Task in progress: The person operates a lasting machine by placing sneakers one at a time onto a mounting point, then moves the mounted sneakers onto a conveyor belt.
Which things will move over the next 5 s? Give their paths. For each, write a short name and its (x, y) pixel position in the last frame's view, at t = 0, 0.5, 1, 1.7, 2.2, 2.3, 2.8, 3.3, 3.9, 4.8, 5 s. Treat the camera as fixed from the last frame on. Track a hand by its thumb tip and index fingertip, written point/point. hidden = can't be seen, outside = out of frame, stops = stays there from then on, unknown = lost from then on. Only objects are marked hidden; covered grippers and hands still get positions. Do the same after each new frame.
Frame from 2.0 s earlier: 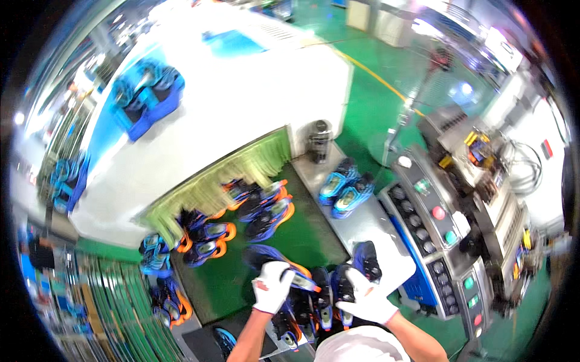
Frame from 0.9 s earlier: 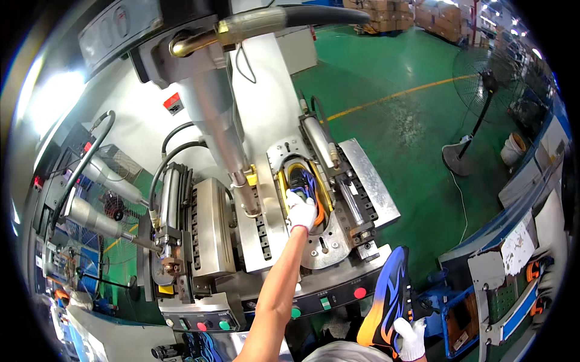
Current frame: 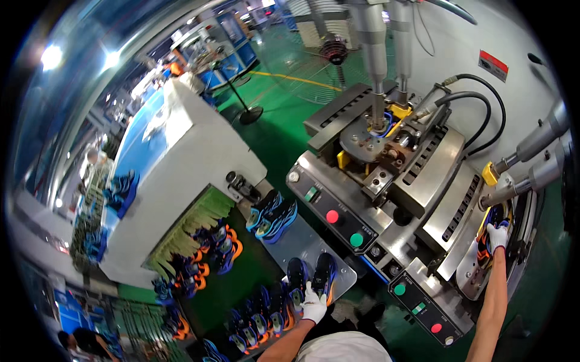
black sneaker with blue-orange sole: (492, 232) (497, 202) stops
black sneaker with blue-orange sole: (296, 281) (296, 281) (307, 281) outside hidden hidden hidden hidden hidden hidden hidden
black sneaker with blue-orange sole: (228, 254) (228, 254) (228, 254) hidden hidden hidden (225, 259) (233, 269) (328, 270) (377, 257) (374, 256)
left hand: (323, 298)/(306, 284) (305, 306)/(290, 293) (311, 300)/(297, 287) outside unknown
right hand: (486, 224)/(489, 226) (383, 295)/(396, 268) (334, 299)/(340, 301) outside unknown

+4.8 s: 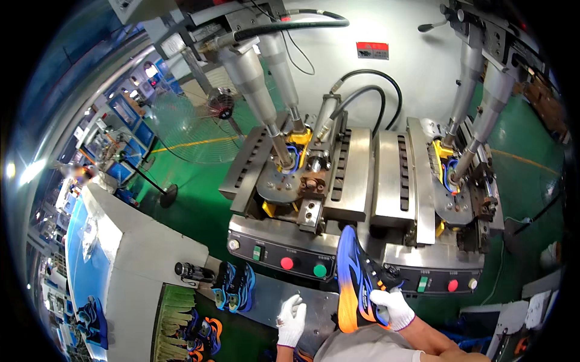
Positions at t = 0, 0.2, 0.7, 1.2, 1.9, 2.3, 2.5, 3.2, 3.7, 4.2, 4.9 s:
black sneaker with blue-orange sole: (290, 157) (290, 157) (290, 157) (290, 157) (299, 165) (253, 249) (277, 304) (284, 332) (277, 335) stops
black sneaker with blue-orange sole: (362, 281) (359, 281) (362, 278) (361, 271) (378, 258) (284, 184) (313, 163) (296, 174) (289, 173) stops
black sneaker with blue-orange sole: outside outside outside outside outside outside outside outside outside outside (279, 333)
left hand: (303, 306)/(297, 297) (302, 309)/(297, 299) (300, 299)/(295, 290) (288, 229)/(287, 217) (304, 166)/(297, 151) (262, 269)/(242, 255) (288, 316)/(272, 309) (298, 336)/(284, 339) (284, 339)/(267, 337) outside (307, 358)/(304, 347)
right hand: (372, 296)/(367, 281) (369, 296)/(365, 283) (370, 295)/(368, 281) (372, 289)/(368, 275) (386, 288)/(391, 271) (295, 184)/(297, 179) (312, 158)/(315, 155) (295, 175)/(298, 174) (297, 220)/(302, 191) (354, 271)/(345, 247) (305, 353)/(306, 332)

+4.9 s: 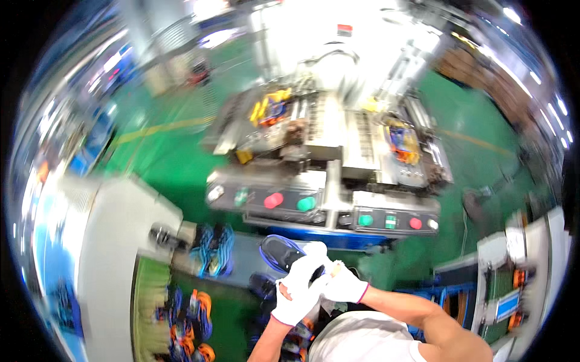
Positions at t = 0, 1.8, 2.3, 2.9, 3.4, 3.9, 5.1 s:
black sneaker with blue-orange sole: (401, 143) (295, 257) (295, 257) (379, 268) (498, 325) (505, 335) hidden
black sneaker with blue-orange sole: (274, 283) (274, 283) (276, 279) (330, 274) (471, 296) (506, 287) (517, 291)
black sneaker with blue-orange sole: (288, 256) (405, 141) (416, 135) stops
left hand: (326, 278)/(321, 261) (313, 276)/(288, 275) (305, 287)/(279, 291) (333, 293)/(313, 280) (459, 308)/(457, 288) (504, 298)/(510, 276) (303, 313)/(291, 300)
right hand: (314, 287)/(310, 263) (398, 150)/(407, 135) (316, 280)/(323, 258) (368, 273)/(365, 274) (476, 341)/(475, 338) (495, 344)/(496, 351) unknown

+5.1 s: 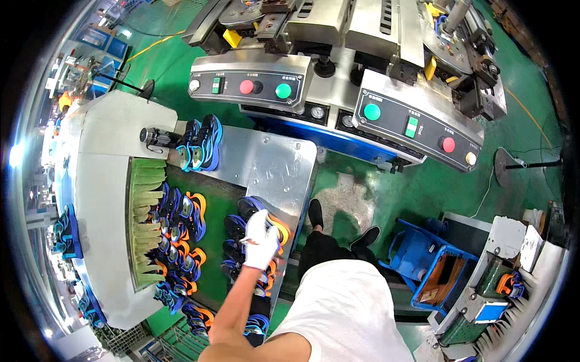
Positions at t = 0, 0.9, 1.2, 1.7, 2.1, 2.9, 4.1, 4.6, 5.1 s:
black sneaker with blue-orange sole: outside outside outside outside outside (266, 15) (256, 164) (256, 179) (256, 179)
black sneaker with blue-orange sole: (193, 215) (191, 217) (191, 207) (277, 130) (347, 74) (355, 81) outside hidden hidden
left hand: (278, 230)/(267, 214) (195, 211)/(189, 219) (194, 209)/(189, 207) (219, 101)/(199, 79) (235, 53)/(223, 42) (263, 22)/(254, 25) (278, 187)/(261, 190) (208, 258)/(196, 271) (180, 273)/(188, 268)
right hand: outside (391, 232)/(403, 210) (272, 220)/(273, 185) (293, 151)/(298, 136) (366, 102)/(356, 85) (366, 115)/(366, 99) (272, 6)/(274, 7) (302, 108)/(284, 79) (289, 171)/(284, 142)

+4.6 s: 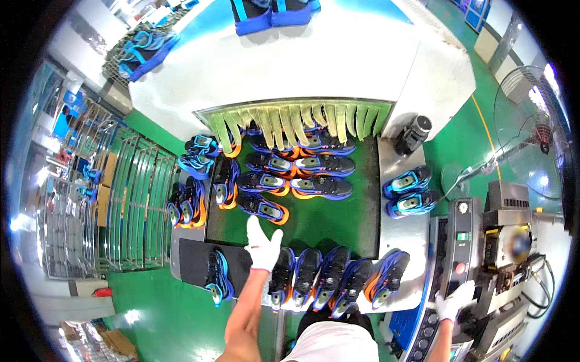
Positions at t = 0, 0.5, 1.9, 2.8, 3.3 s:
black sneaker with blue-orange sole: hidden hidden (484, 347) (402, 289) (399, 294)
black sneaker with blue-orange sole: (264, 209) (267, 212) outside (487, 353) (488, 355)
left hand: (280, 234)/(257, 219) (242, 191)/(252, 199) (485, 343)/(489, 333) (382, 304)/(381, 284) (382, 298)/(376, 277)
right hand: (442, 295)/(467, 281) (400, 313)/(421, 300) outside (487, 341)/(489, 347) (399, 320)/(425, 312)

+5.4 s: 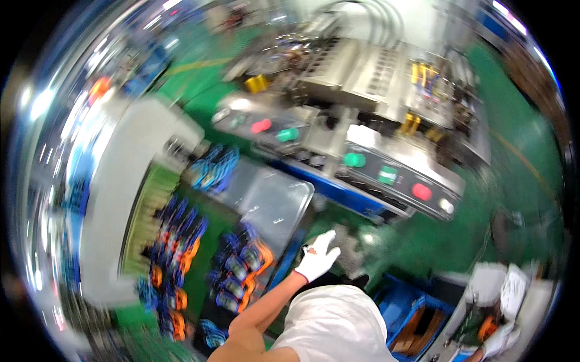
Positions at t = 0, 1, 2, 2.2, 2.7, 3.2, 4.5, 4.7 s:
black sneaker with blue-orange sole: (268, 48) (268, 48) (268, 48) (268, 48) (268, 48) (268, 48) (225, 150) (240, 220)
black sneaker with blue-orange sole: hidden (204, 229) (342, 129) (329, 133) (324, 132) (329, 120) (297, 73) (291, 82)
left hand: (336, 252)/(331, 234) (205, 248)/(198, 234) (262, 169)/(254, 155) (260, 177)/(253, 164) (255, 143)/(248, 131) (267, 85)/(260, 79) (239, 181)/(227, 181) (257, 243)/(242, 254)
right hand: (516, 322)/(519, 323) (264, 225)/(269, 224) (359, 163)/(354, 141) (344, 163)/(336, 144) (336, 158)/(333, 145) (338, 141)/(336, 129) (292, 75)/(293, 73) (283, 80)/(287, 82)

